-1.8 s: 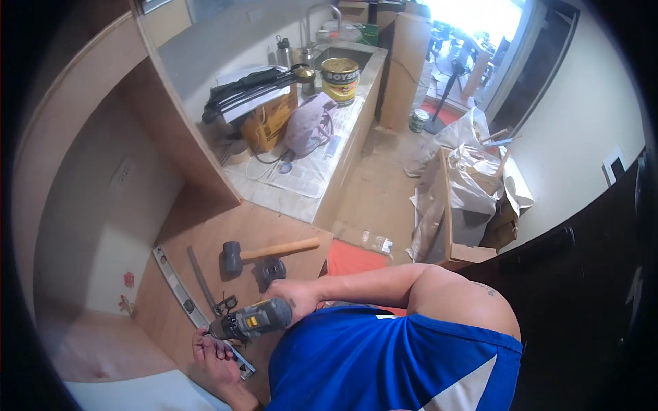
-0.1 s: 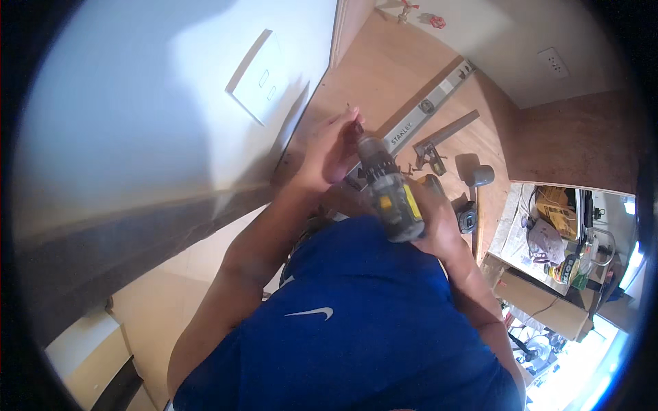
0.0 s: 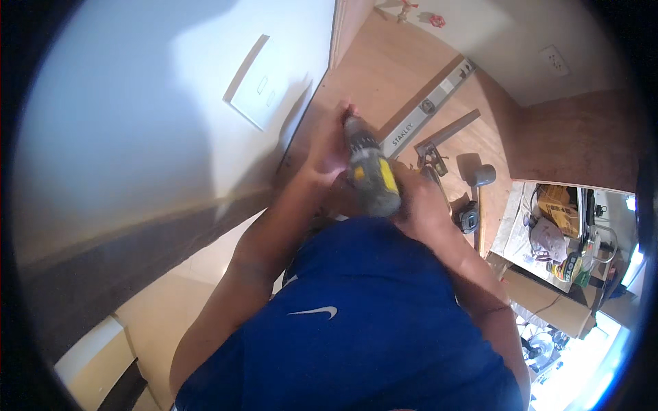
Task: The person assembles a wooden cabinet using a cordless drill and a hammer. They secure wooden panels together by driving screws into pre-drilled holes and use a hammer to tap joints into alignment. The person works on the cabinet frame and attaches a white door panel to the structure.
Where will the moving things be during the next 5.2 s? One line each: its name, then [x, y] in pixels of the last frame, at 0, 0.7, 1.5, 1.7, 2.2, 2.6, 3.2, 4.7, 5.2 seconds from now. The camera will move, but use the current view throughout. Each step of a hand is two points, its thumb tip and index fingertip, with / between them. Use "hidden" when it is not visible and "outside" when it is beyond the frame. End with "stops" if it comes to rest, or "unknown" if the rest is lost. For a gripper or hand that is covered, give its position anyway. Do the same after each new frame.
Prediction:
gray and yellow cordless drill: [374, 177] [338, 103] [335, 106] [332, 103] [329, 92] [324, 88] [322, 85] [323, 82] [319, 79]
left hand: [345, 100]/[352, 110] [328, 72]/[338, 77] [323, 72]/[335, 75] [324, 73]/[336, 74] [322, 73]/[338, 70] [329, 75]/[334, 74] [326, 74]/[333, 76] [324, 73]/[335, 75] [304, 77]/[317, 70]
right hand: [388, 202]/[388, 163] [364, 111]/[365, 108] [362, 117]/[360, 104] [356, 112]/[360, 107] [353, 111]/[357, 105] [351, 108]/[353, 102] [349, 104]/[350, 99] [348, 103]/[351, 94] [330, 100]/[347, 94]

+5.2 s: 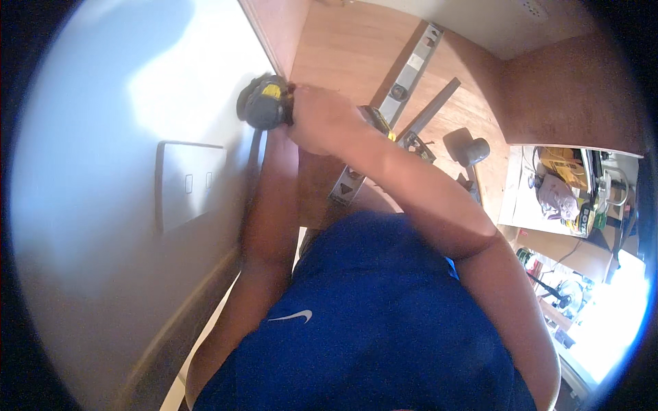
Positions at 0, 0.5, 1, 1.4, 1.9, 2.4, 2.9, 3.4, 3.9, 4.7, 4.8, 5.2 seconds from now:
gray and yellow cordless drill: [271, 105] [306, 81] [304, 74] [303, 70] [302, 72] [307, 68] [332, 77] [360, 99] [367, 126] [321, 134] [314, 131] [286, 125]
small black screw: hidden hidden hidden hidden hidden hidden hidden [311, 85] [312, 104] hidden hidden hidden
left hand: [264, 95]/[276, 83] [307, 111]/[305, 102] [308, 122]/[301, 109] [309, 120]/[304, 108] [310, 118]/[305, 106] [310, 122]/[303, 107] [315, 88]/[311, 85] [303, 90]/[308, 89] [298, 103]/[308, 95] [296, 86]/[304, 85] [293, 85]/[301, 82] [271, 82]/[279, 77]
right hand: [288, 126]/[307, 110] [300, 103]/[317, 104] [303, 93]/[317, 88] [302, 88]/[314, 80] [300, 91]/[313, 85] [305, 89]/[314, 81] [327, 94]/[333, 92] [355, 125]/[353, 114] [363, 151]/[355, 136] [331, 158]/[329, 121] [326, 151]/[320, 114] [303, 140]/[301, 110]

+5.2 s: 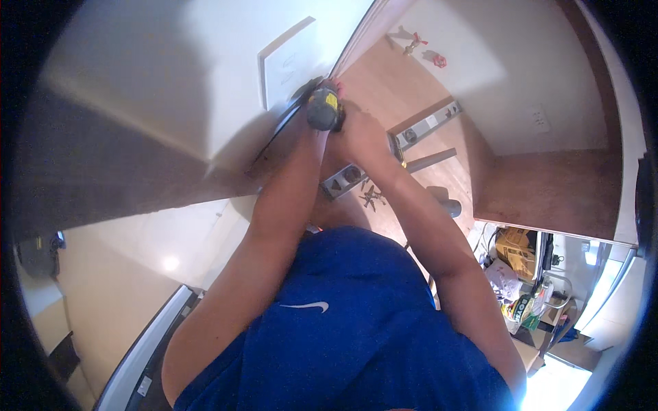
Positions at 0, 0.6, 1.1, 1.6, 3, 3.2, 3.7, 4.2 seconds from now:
gray and yellow cordless drill: [327, 109] [330, 110] [346, 96] [362, 81] stops
left hand: [314, 80]/[324, 80] [322, 81]/[337, 88] [331, 90]/[338, 87] [351, 99]/[346, 79] stops
right hand: [334, 127]/[344, 106] [341, 128]/[350, 110] [346, 113]/[356, 105] [357, 101]/[366, 101] [359, 97]/[369, 99] [359, 97]/[370, 99] [358, 96]/[368, 100] [354, 97]/[364, 101]

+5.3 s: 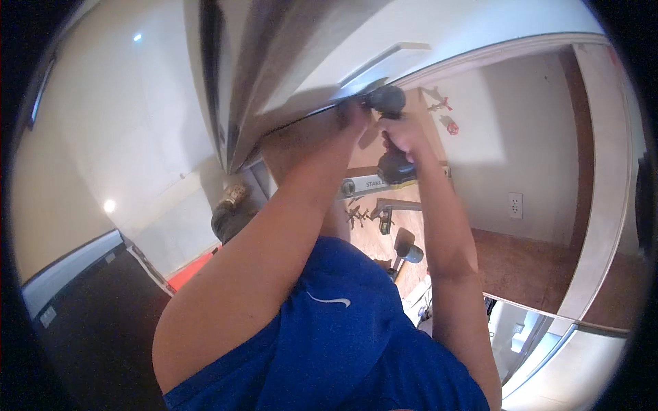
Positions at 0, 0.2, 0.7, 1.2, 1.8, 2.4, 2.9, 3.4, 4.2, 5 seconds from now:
gray and yellow cordless drill: [390, 113] [383, 126] [359, 126] [346, 115] [344, 116] [346, 113] [347, 109] [357, 105] [370, 96] [355, 106]
left hand: [364, 102]/[364, 98] [374, 114]/[368, 113] [349, 105]/[356, 109] [346, 99]/[353, 98] [348, 100]/[352, 96] [350, 102]/[355, 97] [358, 104]/[359, 95] [364, 116]/[367, 100] [367, 114]/[369, 103] [369, 127]/[372, 107]
right hand: [376, 122]/[381, 129] [373, 138]/[379, 142] [356, 146]/[365, 141] [351, 143]/[356, 140] [355, 139]/[355, 141] [348, 141]/[357, 137] [351, 139]/[360, 131] [363, 135]/[378, 122] [371, 124]/[369, 123] [351, 139]/[363, 131]

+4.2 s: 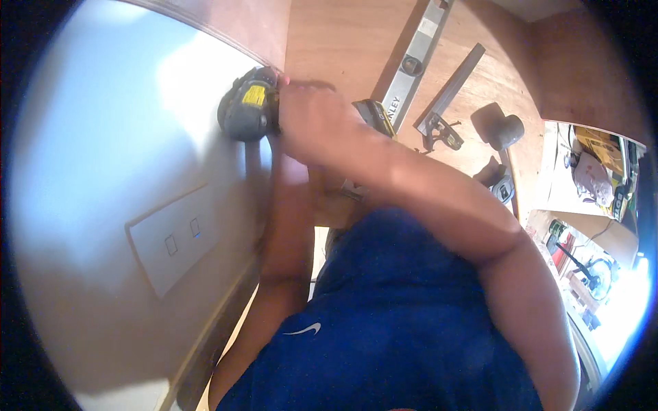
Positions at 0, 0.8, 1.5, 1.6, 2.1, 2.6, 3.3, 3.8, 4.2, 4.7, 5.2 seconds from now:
gray and yellow cordless drill: [254, 107] [261, 134] [258, 126] [257, 124] [252, 123] [252, 118] [257, 123] stops
left hand: [287, 96]/[279, 76] [304, 106]/[280, 84] unknown
right hand: [293, 120]/[297, 109] [302, 160]/[303, 124] [300, 146]/[300, 102] [300, 142]/[300, 100] [298, 134]/[296, 93] [297, 131]/[299, 100] [303, 135]/[301, 100] [303, 137]/[302, 109] [300, 135]/[303, 101] [302, 155]/[303, 98] [305, 144]/[302, 96]

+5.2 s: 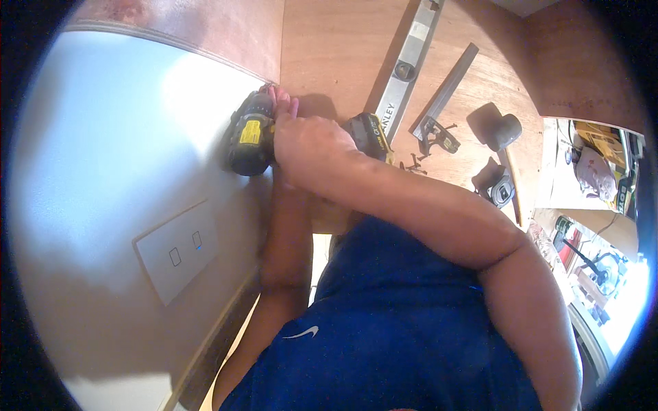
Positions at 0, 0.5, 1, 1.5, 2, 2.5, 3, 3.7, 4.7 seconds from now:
left hand: [280, 107]/[272, 91] [279, 104]/[268, 88] [279, 106]/[271, 88] [280, 106]/[275, 89] [281, 108]/[279, 91] [281, 109]/[282, 93] [233, 168]/[268, 142] [224, 146]/[255, 126] [217, 143]/[254, 121]
right hand: [301, 156]/[296, 109] [298, 151]/[298, 103] [295, 145]/[297, 108] [293, 147]/[297, 110] [298, 157]/[301, 113] [298, 152]/[302, 109] [292, 158]/[296, 142] [283, 159]/[292, 140] [287, 152]/[290, 144]

